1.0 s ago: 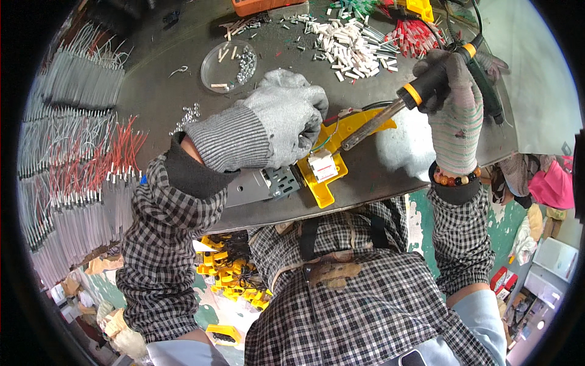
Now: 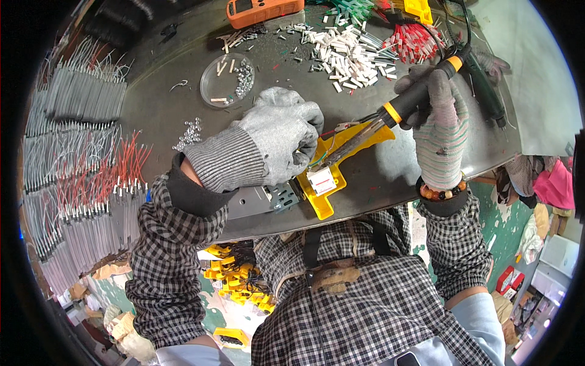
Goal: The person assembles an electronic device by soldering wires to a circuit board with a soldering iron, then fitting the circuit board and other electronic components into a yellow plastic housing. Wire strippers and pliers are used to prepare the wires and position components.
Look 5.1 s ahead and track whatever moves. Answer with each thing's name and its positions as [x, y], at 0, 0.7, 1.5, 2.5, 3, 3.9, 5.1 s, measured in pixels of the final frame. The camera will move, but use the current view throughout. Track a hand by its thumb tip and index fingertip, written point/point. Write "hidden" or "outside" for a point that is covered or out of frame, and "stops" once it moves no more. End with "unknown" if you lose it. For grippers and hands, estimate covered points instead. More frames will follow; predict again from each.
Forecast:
black and orange soldering iron: [391, 113] [425, 117] [436, 123] [387, 98] [381, 98] [381, 97] [384, 102]
green insulated wire: [323, 156] [324, 153] [325, 154] [307, 152] [307, 152] [307, 152] hidden
left hand: [299, 162]/[296, 155] [299, 158]/[296, 152] [297, 161]/[296, 155] [274, 174]/[275, 168] [276, 175]/[282, 160] [285, 177]/[287, 162] [310, 150]/[321, 138]
right hand: [441, 73]/[412, 74] [472, 76]/[442, 71] [477, 80]/[452, 77] [429, 66]/[403, 67] [417, 64]/[400, 64] [422, 64]/[394, 63] [427, 66]/[401, 66]

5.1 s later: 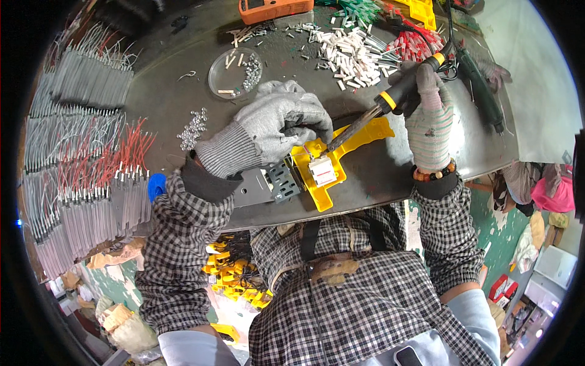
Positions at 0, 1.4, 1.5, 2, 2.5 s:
black and orange soldering iron: [386, 102] [444, 31] outside outside outside
right hand: [428, 69]/[403, 68] [488, 49]/[483, 38] outside outside outside

